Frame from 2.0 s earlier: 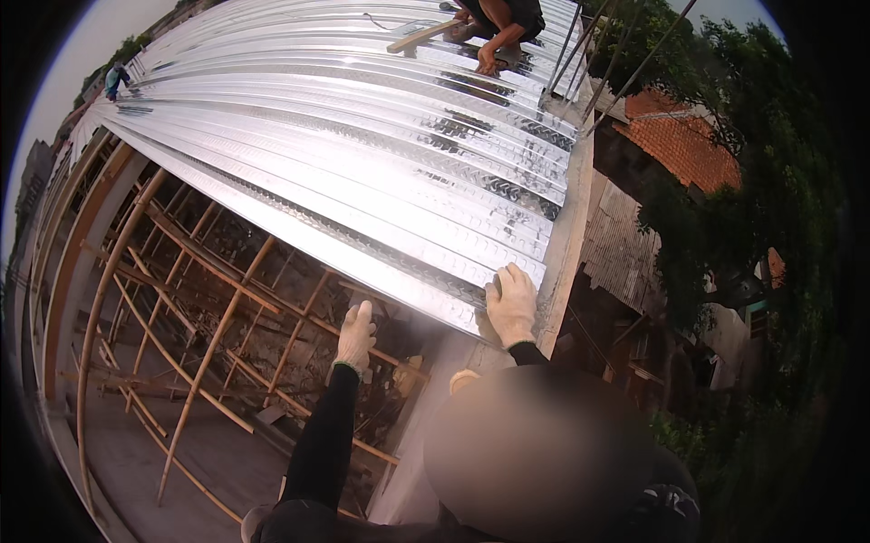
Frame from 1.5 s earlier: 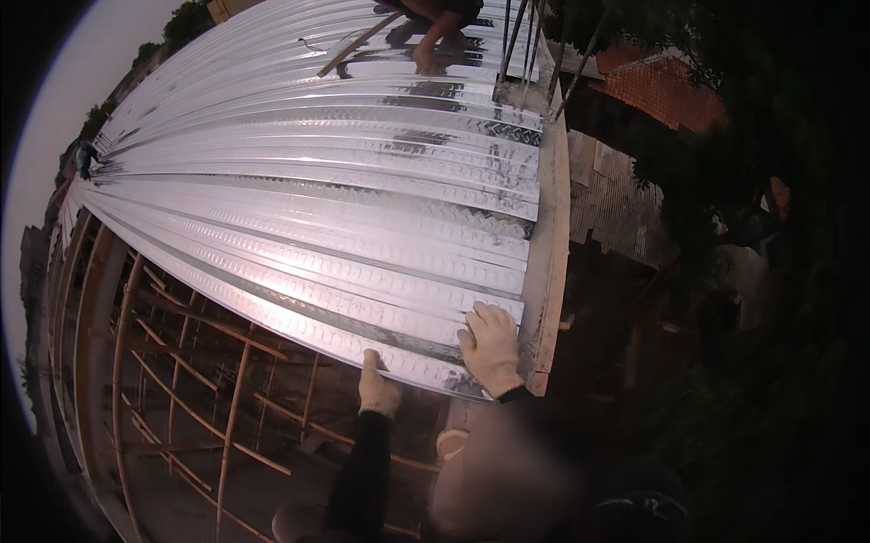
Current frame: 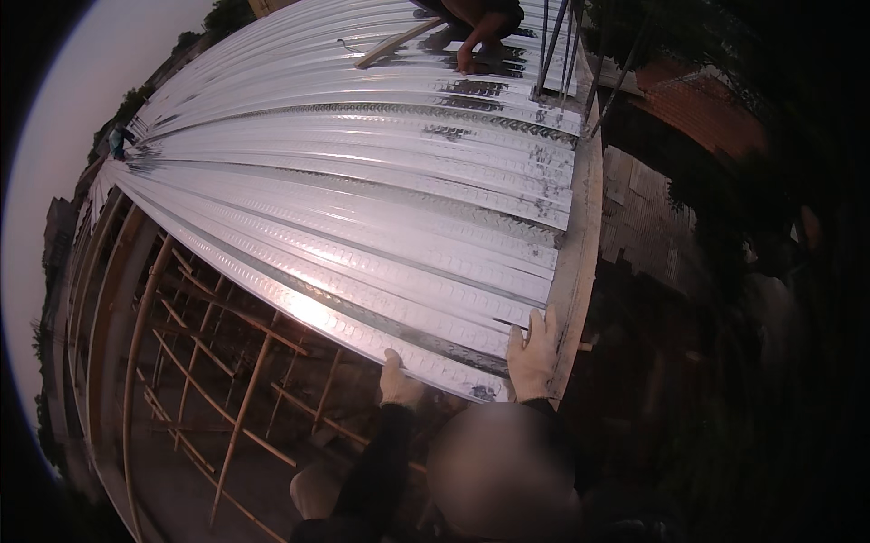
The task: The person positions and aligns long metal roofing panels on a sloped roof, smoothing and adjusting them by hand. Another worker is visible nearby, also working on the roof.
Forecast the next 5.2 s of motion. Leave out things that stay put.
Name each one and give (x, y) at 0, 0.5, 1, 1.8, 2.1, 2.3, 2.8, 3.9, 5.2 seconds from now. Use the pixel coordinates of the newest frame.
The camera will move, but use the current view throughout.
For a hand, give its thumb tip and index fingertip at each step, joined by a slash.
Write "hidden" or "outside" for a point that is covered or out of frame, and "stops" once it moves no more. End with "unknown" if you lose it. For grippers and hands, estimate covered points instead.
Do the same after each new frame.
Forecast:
left hand: (402, 351)/(410, 349) (385, 351)/(404, 345) (399, 353)/(405, 354) (394, 355)/(404, 356) (387, 351)/(404, 348) (388, 350)/(404, 350) (389, 358)/(390, 354) (398, 361)/(418, 360) (359, 332)/(332, 335)
right hand: (517, 330)/(535, 311) (518, 330)/(537, 311) (517, 331)/(536, 312) (519, 330)/(538, 309) (520, 329)/(537, 309) (520, 328)/(537, 308) (485, 236)/(504, 204) (503, 232)/(511, 204) (504, 236)/(510, 212)

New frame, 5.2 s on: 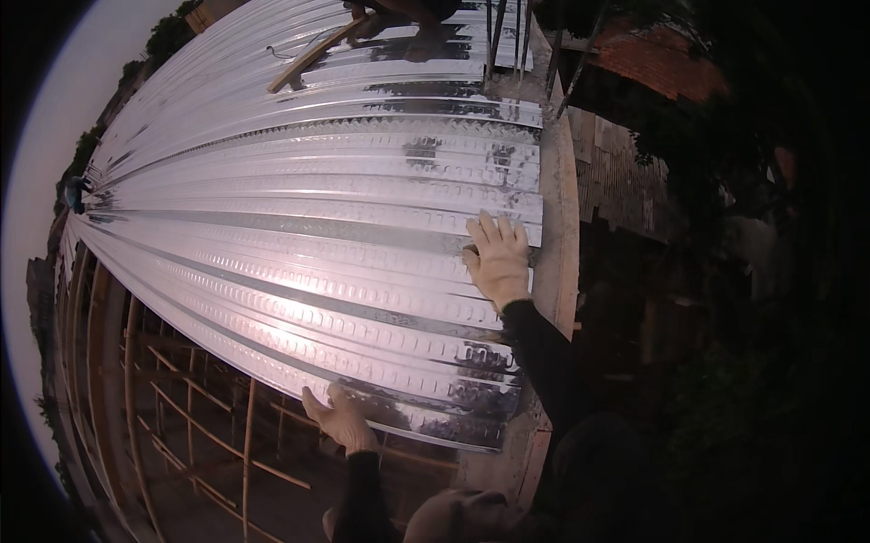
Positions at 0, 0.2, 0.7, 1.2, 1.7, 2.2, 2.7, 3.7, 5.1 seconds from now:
long ribbed metal roofing panel: (319, 310) (274, 314) stops
left hand: (330, 387)/(305, 389) (365, 330)/(334, 322) (394, 301)/(379, 296) (404, 257)/(381, 236) (440, 204)/(422, 190) (443, 196)/(429, 187) stops
right hand: (468, 252)/(471, 224) (469, 250)/(473, 220) (472, 253)/(476, 223) (467, 256)/(472, 230) (468, 259)/(472, 237) (470, 261)/(474, 237) (470, 262)/(474, 238) outside outside

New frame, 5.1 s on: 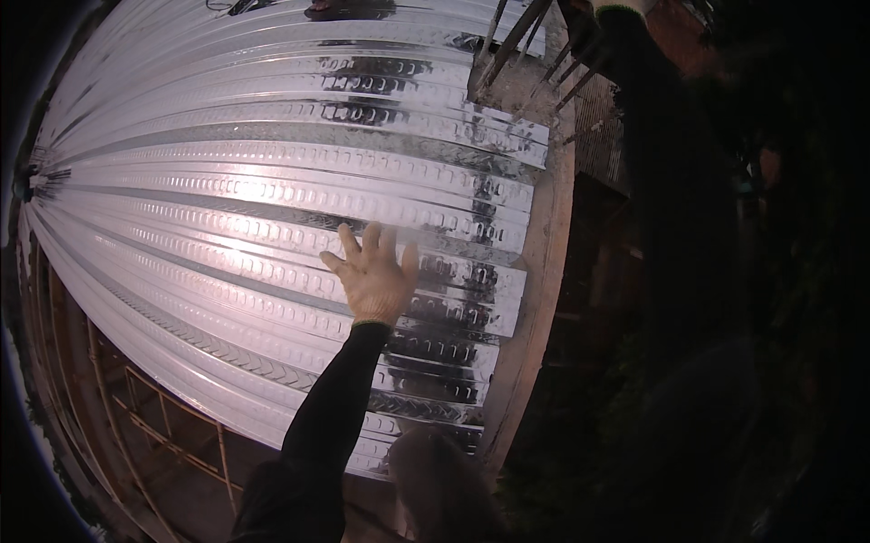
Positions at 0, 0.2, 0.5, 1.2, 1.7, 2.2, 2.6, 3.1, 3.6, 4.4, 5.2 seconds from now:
left hand: (409, 250)/(387, 234) (408, 250)/(386, 232) (410, 250)/(387, 234) (411, 248)/(388, 230) (408, 254)/(386, 233) (407, 272)/(388, 247) (406, 195)/(393, 170) (447, 87)/(439, 64) (450, 86)/(439, 62) (451, 84)/(439, 62) (385, 142)/(379, 127)
right hand: outside outside outside outside (497, 96)/(508, 95) (463, 140)/(471, 138) stops

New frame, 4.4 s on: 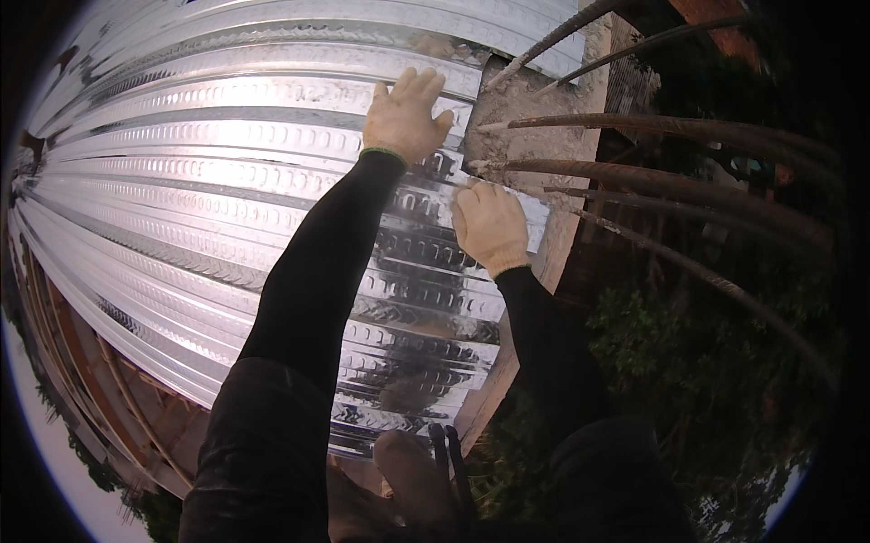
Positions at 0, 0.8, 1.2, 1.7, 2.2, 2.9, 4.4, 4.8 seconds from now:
left hand: (448, 112)/(435, 74) (365, 208)/(358, 182) (348, 308)/(336, 292) (356, 295)/(339, 276) (351, 291)/(337, 271) (340, 292)/(332, 274) (353, 298)/(334, 278) (354, 302)/(337, 282)
right hand: (453, 207)/(460, 197) (456, 203)/(464, 197) (466, 188)/(476, 185) (493, 350)/(518, 343) (479, 351)/(498, 345) (484, 333)/(477, 339) unknown

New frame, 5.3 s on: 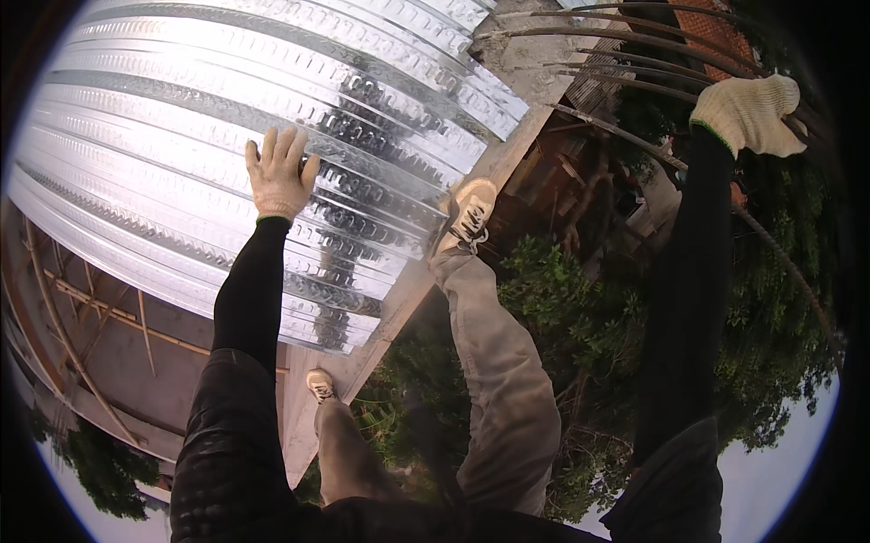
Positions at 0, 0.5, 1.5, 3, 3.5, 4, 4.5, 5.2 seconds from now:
long ribbed metal roofing panel: (177, 228) (187, 210) (162, 185) (163, 186) (165, 12) stops
left hand: (315, 157)/(304, 134) (361, 253)/(378, 263) (416, 247)/(412, 252) (421, 224)/(425, 216) unknown
right hand: (780, 84)/(784, 102) (786, 77)/(795, 107) (746, 46)/(765, 86) (750, 65)/(738, 88) (756, 102)/(756, 90) unknown

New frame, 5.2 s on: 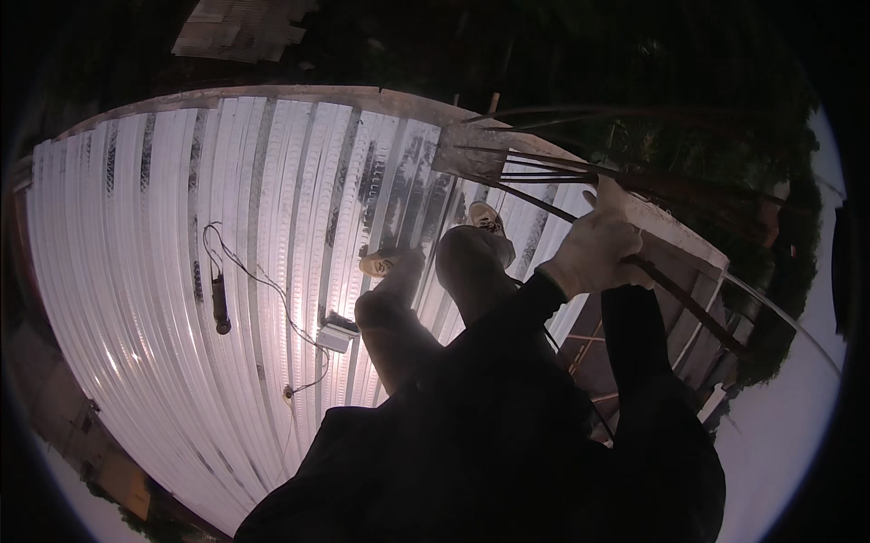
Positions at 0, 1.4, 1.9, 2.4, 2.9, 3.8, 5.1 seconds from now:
notched ribbed metal roofing panel: (523, 251) (523, 251) (523, 251) (458, 320) (449, 320) (451, 317) (475, 253)
left hand: (643, 288)/(624, 257) (612, 225)/(590, 210) unknown
right hand: (601, 154)/(598, 160) (369, 296)/(362, 288) (430, 254)/(425, 250) (440, 251)/(436, 248) (437, 257)/(433, 250) (449, 267)/(449, 262) (421, 252)/(421, 258)

